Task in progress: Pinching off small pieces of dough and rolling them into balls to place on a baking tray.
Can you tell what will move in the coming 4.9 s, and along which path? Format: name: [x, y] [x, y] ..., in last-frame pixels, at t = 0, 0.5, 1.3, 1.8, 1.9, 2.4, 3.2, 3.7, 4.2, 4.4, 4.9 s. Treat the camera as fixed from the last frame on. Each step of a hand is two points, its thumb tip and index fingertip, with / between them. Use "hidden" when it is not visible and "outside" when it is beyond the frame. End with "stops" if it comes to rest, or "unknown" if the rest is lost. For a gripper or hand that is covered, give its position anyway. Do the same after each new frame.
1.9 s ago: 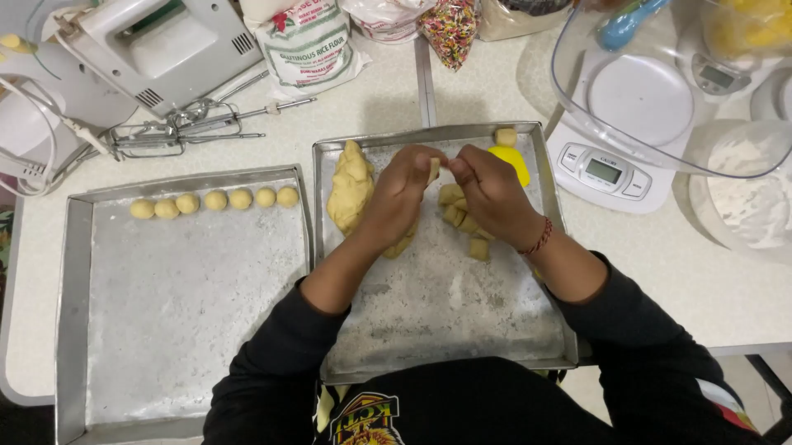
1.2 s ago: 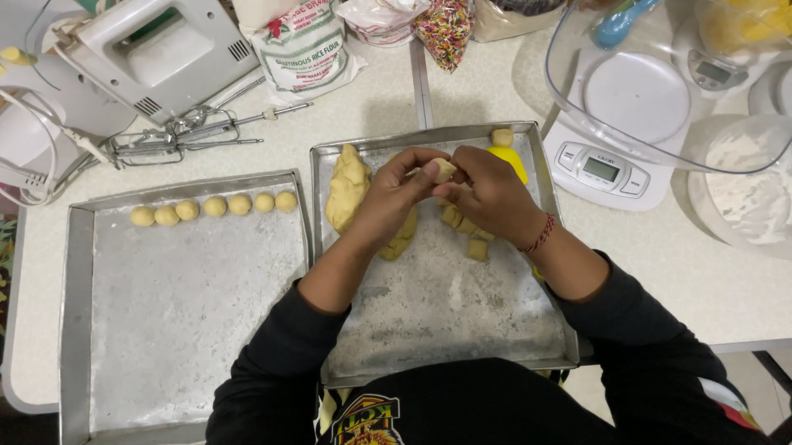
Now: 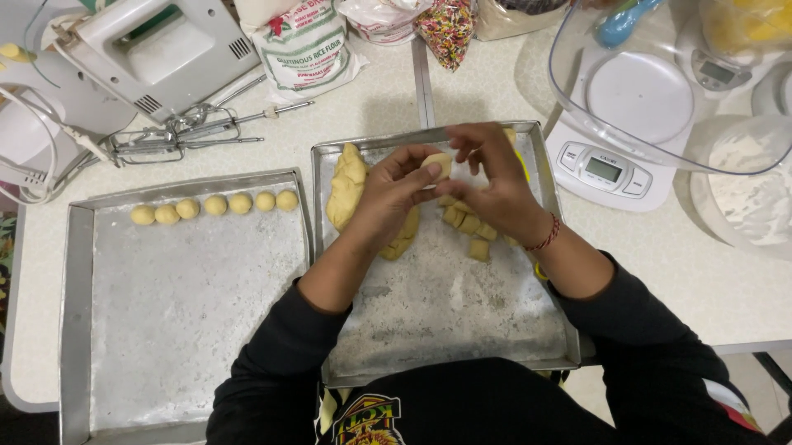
small piece of yellow dough: [437, 166] [428, 169] [426, 171] [429, 154] [433, 156] [436, 167] [438, 172] [436, 179] [441, 182] [437, 172] [441, 172]
left hand: [440, 166]/[438, 152] [447, 169]/[444, 153] [438, 170]/[419, 139] [421, 152]/[435, 136] [427, 153]/[441, 138] [446, 169]/[436, 136] [428, 153]/[457, 160] [427, 151]/[457, 178] [433, 160]/[468, 173] [444, 173]/[453, 142] [444, 176]/[451, 151]
right hand: [435, 188]/[452, 130] [435, 178]/[437, 162] [449, 168]/[444, 165] [467, 183]/[465, 185] [463, 193]/[461, 190] [458, 172]/[467, 145] [442, 180]/[434, 153] [428, 193]/[433, 163] [426, 197]/[437, 166] [421, 196]/[436, 155] [422, 196]/[430, 147]

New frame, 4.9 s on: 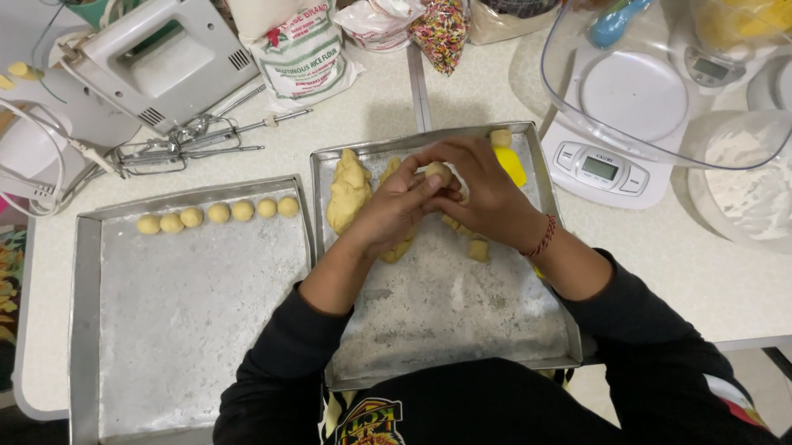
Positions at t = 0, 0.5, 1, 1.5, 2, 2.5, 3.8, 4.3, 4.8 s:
left hand: [440, 179]/[446, 154] [439, 170]/[454, 155] [426, 159]/[454, 155] [442, 173]/[460, 170] [444, 171]/[463, 170] [431, 162]/[453, 166] [439, 170]/[446, 150] [438, 164]/[450, 158] [444, 167]/[460, 169]
right hand: [419, 199]/[425, 151] [439, 176]/[433, 149] [431, 187]/[434, 161] [434, 181]/[432, 161] [431, 182]/[438, 157] [428, 184]/[433, 161] [424, 193]/[418, 160] [432, 185]/[424, 160] [429, 188]/[431, 164]

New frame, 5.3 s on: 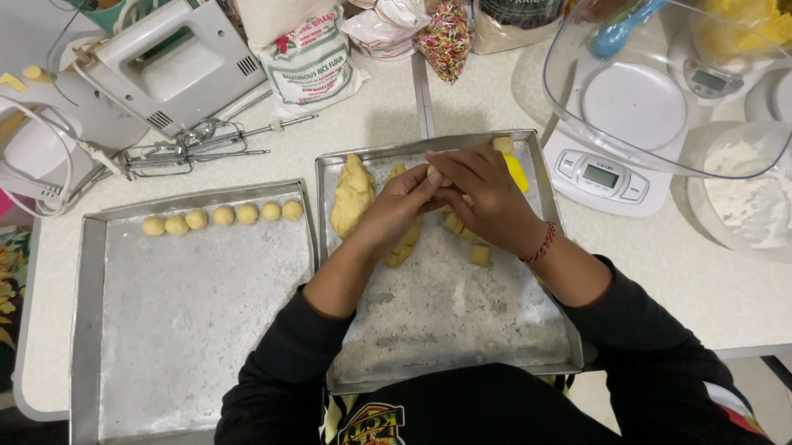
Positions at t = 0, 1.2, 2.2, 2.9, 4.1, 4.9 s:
left hand: [442, 166]/[460, 173] [447, 180]/[465, 178] stops
right hand: [433, 187]/[427, 159] [432, 201]/[440, 171] [428, 198]/[430, 162] [438, 195]/[445, 172] [440, 190]/[435, 168] [434, 193]/[437, 166]

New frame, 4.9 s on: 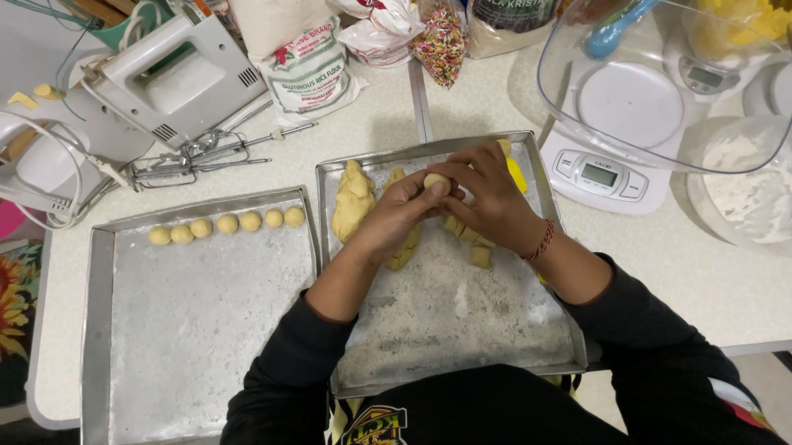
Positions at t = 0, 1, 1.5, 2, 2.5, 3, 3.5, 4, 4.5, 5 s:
left hand: [445, 180]/[457, 177] [444, 190]/[458, 177] [446, 182]/[450, 164] [443, 180]/[454, 165] [441, 182]/[443, 154] [444, 179]/[455, 170] [430, 172]/[455, 176] [436, 174]/[451, 162] [437, 177]/[462, 173] [435, 178]/[454, 176]

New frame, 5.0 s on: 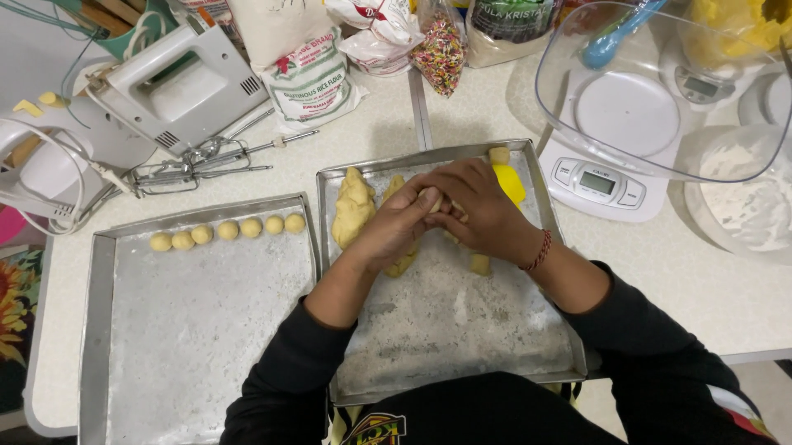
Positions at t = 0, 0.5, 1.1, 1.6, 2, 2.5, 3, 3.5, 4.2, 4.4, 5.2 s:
small piece of yellow dough: [432, 199] [440, 191] [437, 196] [433, 199] [439, 194] [430, 196] [429, 197] [428, 194] [421, 207] [430, 208] [414, 212]
left hand: [434, 185]/[452, 184] [432, 181]/[453, 178] [436, 184]/[444, 172] [445, 198]/[454, 178] [435, 184]/[457, 178] [444, 193]/[455, 186] [443, 194]/[452, 188] [436, 188]/[444, 170] [405, 166]/[446, 172] [417, 166]/[460, 182] [389, 159]/[403, 210]
right hand: [421, 215]/[423, 181] [426, 214]/[430, 175] [435, 201]/[428, 181] [429, 208]/[425, 184] [433, 201]/[428, 176] [429, 207]/[425, 184] [429, 211]/[425, 188] [432, 208]/[418, 175] [422, 218]/[411, 193] [419, 222]/[425, 195] [428, 229]/[424, 207]

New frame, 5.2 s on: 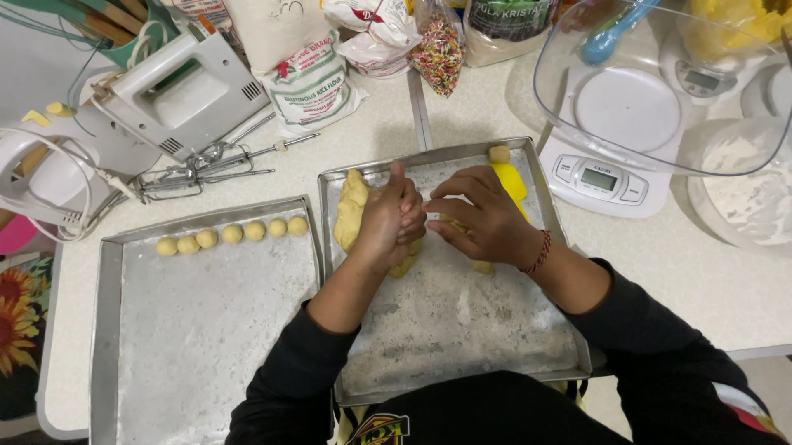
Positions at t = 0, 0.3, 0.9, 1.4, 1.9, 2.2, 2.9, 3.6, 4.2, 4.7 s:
small piece of yellow dough: [415, 212] [410, 213] [406, 208] [404, 201] [405, 199] [397, 204] [426, 210] [429, 213] [440, 202] [439, 202]
left hand: [388, 160]/[403, 210] [418, 179]/[427, 181] [405, 167]/[421, 173] [406, 167]/[411, 181] [403, 166]/[417, 191] [392, 168]/[409, 175] [389, 161]/[441, 167] [402, 166]/[438, 176] [435, 187]/[459, 190] [440, 182]/[460, 187]
right hand: [429, 229]/[424, 207] [430, 221]/[426, 209] [430, 220]/[426, 211] [430, 219]/[428, 212] [428, 221]/[427, 212] [431, 221]/[431, 213] [423, 219]/[411, 194] [420, 228]/[423, 199] [429, 209]/[427, 184] [424, 218]/[421, 181]

